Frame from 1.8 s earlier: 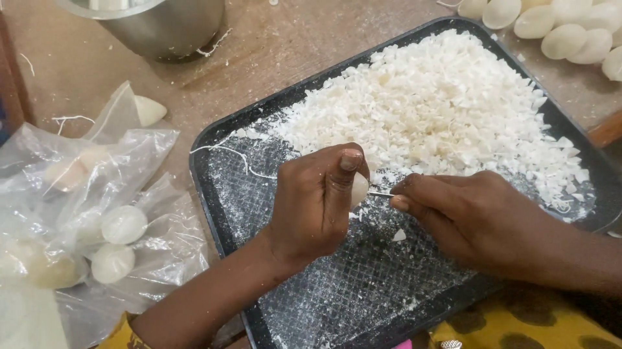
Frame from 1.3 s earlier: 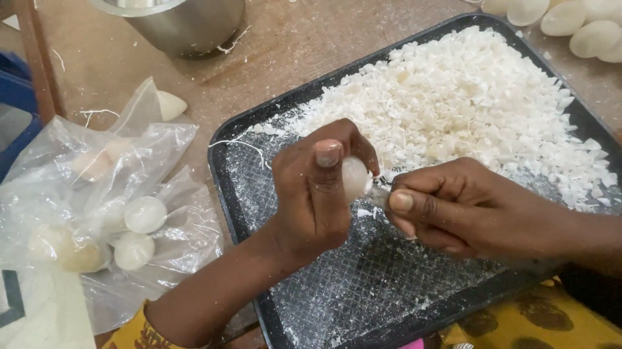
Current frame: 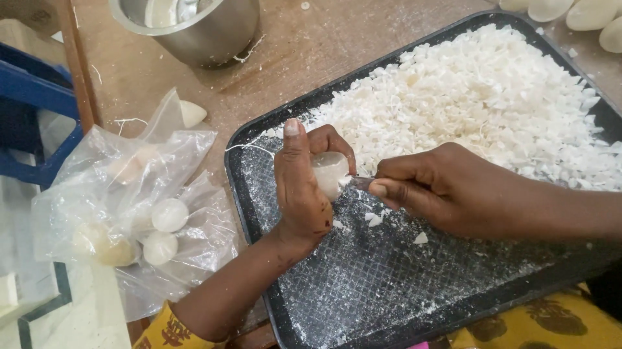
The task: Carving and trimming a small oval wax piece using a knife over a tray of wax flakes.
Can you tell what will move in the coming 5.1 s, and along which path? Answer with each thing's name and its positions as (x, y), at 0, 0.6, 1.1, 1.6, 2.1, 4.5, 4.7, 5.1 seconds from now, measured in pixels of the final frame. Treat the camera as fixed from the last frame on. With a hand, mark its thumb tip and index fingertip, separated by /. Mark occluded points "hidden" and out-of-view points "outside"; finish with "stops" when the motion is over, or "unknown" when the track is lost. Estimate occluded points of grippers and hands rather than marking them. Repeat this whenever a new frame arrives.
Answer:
small oval white wax piece: (329, 174) (327, 171) (337, 173) (336, 181) (333, 172) (331, 191) (333, 198) (337, 207)
blue-handled knife: (363, 183) (358, 183) (461, 164) (366, 186) (358, 182) hidden (412, 229) (377, 221)
left hand: (284, 127)/(344, 170) (276, 131)/(343, 160) (319, 106)/(345, 184) (302, 132)/(351, 180) (303, 129)/(351, 162) (321, 162)/(358, 174) (324, 163)/(360, 183) (325, 168)/(349, 206)
right hand: (369, 194)/(398, 208) (377, 186)/(399, 219) (392, 186)/(407, 176) (384, 207)/(393, 200) (374, 192)/(407, 212) unknown

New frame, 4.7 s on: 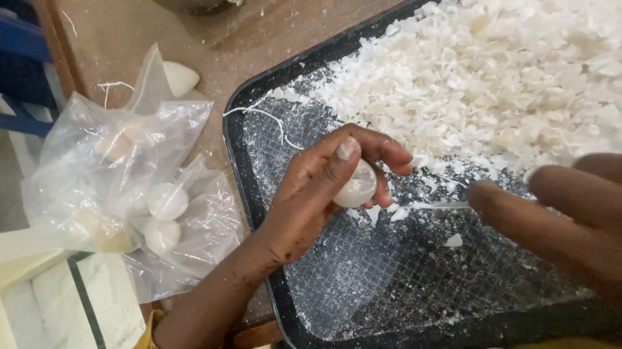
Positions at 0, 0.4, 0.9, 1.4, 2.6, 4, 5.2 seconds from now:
small oval white wax piece: (356, 184) (360, 195) (365, 204) (356, 197) (347, 202) (347, 199) (352, 175)
blue-handled knife: (453, 205) (410, 198) (389, 204) (488, 238) (498, 245) (378, 198) (512, 160)
left hand: (345, 140)/(394, 162) (345, 147)/(377, 189) (347, 157)/(378, 197) (321, 166)/(360, 189) (296, 152)/(369, 182) (300, 176)/(368, 178) (298, 123)/(366, 156)
right hand: (511, 240)/(461, 191) (486, 254)/(438, 186) (432, 224)/(431, 215) (400, 210)/(417, 245) (397, 211)/(424, 245) (404, 204)/(427, 232) (421, 193)/(422, 169)

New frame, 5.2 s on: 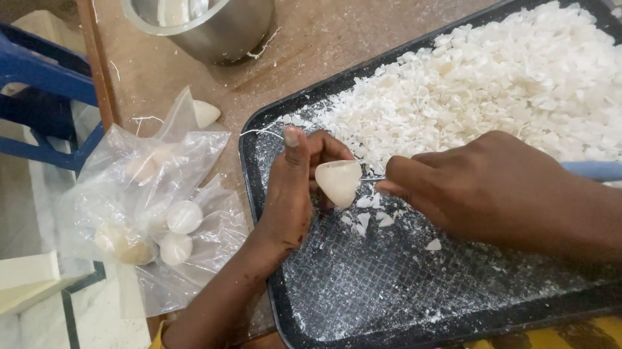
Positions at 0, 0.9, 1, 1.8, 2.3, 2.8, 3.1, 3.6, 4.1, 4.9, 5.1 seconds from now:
small oval white wax piece: (338, 181) (341, 194) (342, 192) (324, 169) (342, 184) (316, 159) (310, 153) (326, 158) (317, 146) (342, 154) (326, 147)
blue-handled knife: (476, 174) (374, 195) (374, 191) (382, 180) (385, 193) (374, 186) (496, 147) (494, 155) (397, 155) (509, 162) (396, 137)
left hand: (294, 136)/(352, 169) (305, 176)/(364, 171) (303, 154)/(364, 167) (307, 133)/(349, 149) (373, 194)/(372, 176) (289, 160)/(334, 128) (273, 146)/(324, 109) (325, 166)/(338, 127) (305, 146)/(331, 118) (363, 182)/(354, 124) (336, 172)/(329, 115)
right hand: (402, 204)/(404, 185) (389, 210)/(406, 221) (397, 210)/(409, 203) (435, 203)/(403, 179) (416, 208)/(410, 208) (408, 183)/(411, 205) (426, 194)/(408, 166) (437, 187)/(401, 148) (443, 187)/(418, 151) (445, 189)/(437, 164) (454, 173)/(413, 127)

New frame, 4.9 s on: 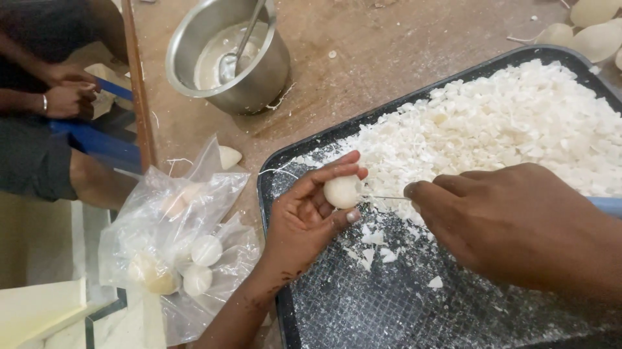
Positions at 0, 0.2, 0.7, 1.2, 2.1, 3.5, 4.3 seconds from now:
small oval white wax piece: (342, 190) (329, 183) (318, 198) (306, 190) (329, 201) (340, 232) (344, 234)
blue-handled knife: (496, 202) (394, 177) (391, 205) (391, 203) (374, 210) (474, 194) (465, 219)
left hand: (359, 214)/(353, 165) (336, 205)/(333, 157) (322, 222)/(320, 174) (276, 181)/(320, 173) (310, 198)/(331, 189) (322, 196)/(352, 245) (326, 199)/(356, 239)
right hand: (438, 224)/(433, 201) (445, 210)/(409, 168) (432, 227)/(394, 191) (436, 228)/(397, 188) (436, 241)/(389, 201) (424, 231)/(383, 210) (407, 248)/(403, 237)

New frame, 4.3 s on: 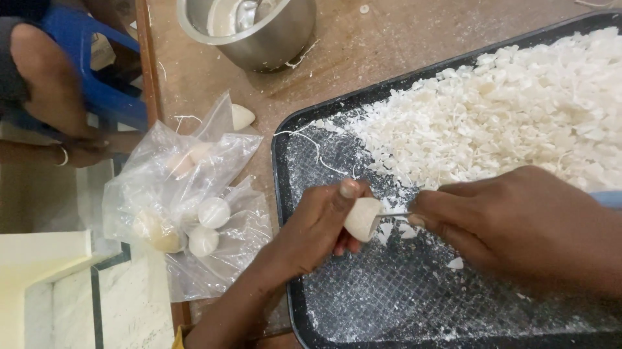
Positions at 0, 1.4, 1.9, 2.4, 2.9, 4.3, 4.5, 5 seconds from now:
small oval white wax piece: (363, 218) (368, 222) (381, 213) (379, 207) (350, 174) (345, 210) (359, 213) (364, 203)
blue-handled knife: (496, 207) (508, 187) (387, 211) (403, 205) (414, 187) (422, 168) (440, 165) (438, 188)
left hand: (346, 178)/(374, 223) (371, 174)/(380, 224) (360, 177)/(392, 201) (404, 242)/(393, 184) (336, 195)/(350, 136) (374, 233)/(369, 189) (376, 234)/(372, 190) (370, 223)/(372, 179)
right hand: (427, 235)/(422, 221) (436, 230)/(420, 204) (400, 216)/(414, 243) (420, 212)/(443, 239) (447, 213)/(450, 195) (449, 190)/(442, 163) (451, 177)/(458, 158) (457, 205)/(453, 176)

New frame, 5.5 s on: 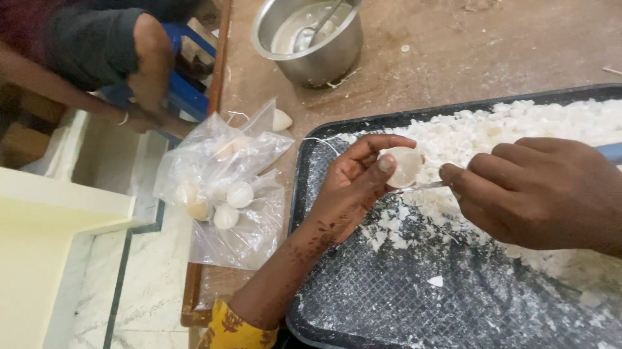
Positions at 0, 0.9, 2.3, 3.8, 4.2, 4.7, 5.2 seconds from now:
small oval white wax piece: (401, 167) (399, 167) (387, 167) (380, 155) (398, 172) (341, 137) (350, 147)
blue-handled knife: (510, 171) (517, 169) (518, 165) (548, 148) (592, 60) (464, 139) (496, 141)
left hand: (389, 157)/(403, 146) (410, 193)/(406, 152) (402, 191)/(391, 149) (390, 178)/(377, 144) (406, 195)/(400, 158) (347, 145)/(341, 124) (359, 159)/(355, 134)
right hand: (464, 201)/(445, 171) (486, 198)/(444, 167) (482, 198)/(449, 160) (487, 163)/(481, 148) (491, 104)/(442, 92) (407, 205)/(379, 206) (425, 199)/(404, 196)

